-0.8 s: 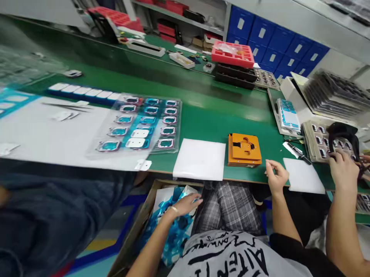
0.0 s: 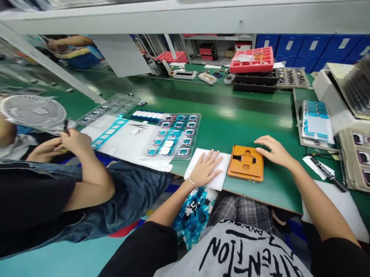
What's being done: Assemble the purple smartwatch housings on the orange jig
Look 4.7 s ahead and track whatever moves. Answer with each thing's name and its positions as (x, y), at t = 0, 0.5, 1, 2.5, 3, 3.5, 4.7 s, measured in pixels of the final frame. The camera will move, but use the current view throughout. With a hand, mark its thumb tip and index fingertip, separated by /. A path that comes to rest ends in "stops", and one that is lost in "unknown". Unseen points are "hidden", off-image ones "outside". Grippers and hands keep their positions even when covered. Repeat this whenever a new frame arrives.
thick stack of clear trays of purple housings: (357, 94) (357, 94) (357, 94) (359, 124) (271, 121) (244, 134) (247, 127)
thin stack of clear trays of purple housings: (364, 77) (364, 77) (364, 77) outside (289, 94) (249, 114) (275, 93)
left hand: (220, 168)/(223, 156) (186, 157)/(188, 149) (185, 162)/(189, 148) (315, 94)/(323, 112) unknown
right hand: (259, 148)/(256, 145) (262, 142)/(259, 141) (351, 111)/outside outside (334, 113)/(312, 110) (289, 118)/(280, 121) (316, 111)/(297, 113)

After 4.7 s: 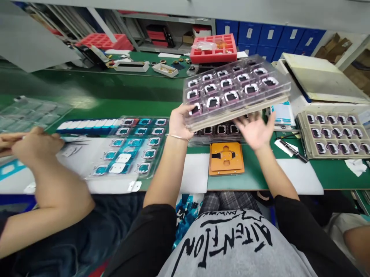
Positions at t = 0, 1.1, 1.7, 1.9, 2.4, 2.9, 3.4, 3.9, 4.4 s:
thin stack of clear trays of purple housings: (236, 91) (323, 78) (322, 92) stops
bunch of blue sticker sheets: (283, 113) (283, 113) (283, 113) (283, 113) (278, 110) (279, 112) (274, 116) (195, 94) (192, 103)
right hand: (276, 102)/(262, 104) (320, 86)/(325, 79) (265, 114)/(277, 112) (266, 116)/(280, 111) (268, 116)/(283, 107) (275, 111)/(283, 107) (268, 102)/(277, 89) (223, 140)/(222, 126) (225, 137)/(228, 115)

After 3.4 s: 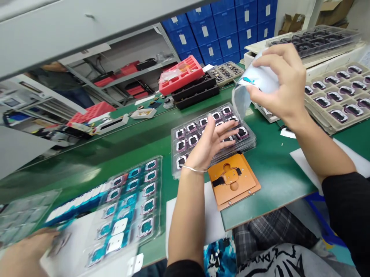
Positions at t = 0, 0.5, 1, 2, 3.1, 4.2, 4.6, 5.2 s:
bunch of blue sticker sheets: (254, 81) (100, 118) (124, 136) (134, 144) (142, 144) (138, 149) (132, 115) (170, 99)
left hand: (216, 112)/(239, 122) (121, 116)/(152, 78) (8, 131)/(117, 74) (97, 122)/(137, 80) (32, 131)/(134, 95) (69, 153)/(67, 121) (166, 121)/(171, 94) (225, 127)/(214, 122)
right hand: (249, 86)/(251, 66) (216, 158)/(205, 141) (211, 155)/(205, 125) (214, 161)/(214, 148) (212, 136)/(213, 129) (209, 155)/(205, 146) (213, 137)/(216, 130) (221, 126)/(210, 110)

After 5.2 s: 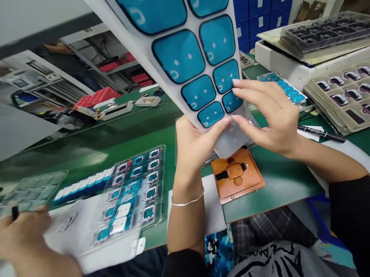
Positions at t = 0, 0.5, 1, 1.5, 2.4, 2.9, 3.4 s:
bunch of blue sticker sheets: (194, 65) (190, 73) (203, 78) (155, 106) (103, 140) (180, 211) (192, 205)
single blue sticker: (232, 101) (233, 109) (235, 115) (232, 134) (235, 152) (246, 147) (250, 148)
left hand: (239, 118)/(226, 111) (243, 132)/(230, 119) (243, 136)/(231, 120) (188, 131)/(159, 102) (150, 168)/(118, 141) (189, 213)/(168, 202) (197, 196)/(156, 199)
right hand: (233, 117)/(223, 98) (232, 123)/(230, 110) (239, 125)/(226, 107) (232, 134)/(230, 128) (232, 150)/(220, 145) (243, 143)/(231, 139) (249, 146)/(237, 144)

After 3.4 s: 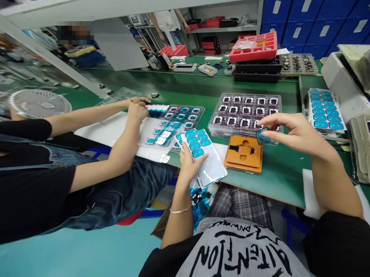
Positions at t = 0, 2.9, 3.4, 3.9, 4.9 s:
single blue sticker: (263, 135) (260, 133) (262, 131) (285, 106) (268, 145)
orange jig with white tabs: hidden outside outside (231, 13) (251, 164)
left hand: (208, 154)/(184, 140) (162, 58)/(144, 46) outside unknown
right hand: (263, 133)/(256, 128) (259, 129)/(255, 128) (260, 129)/(255, 129) (294, 105)/(294, 96) (268, 143)/(273, 141)

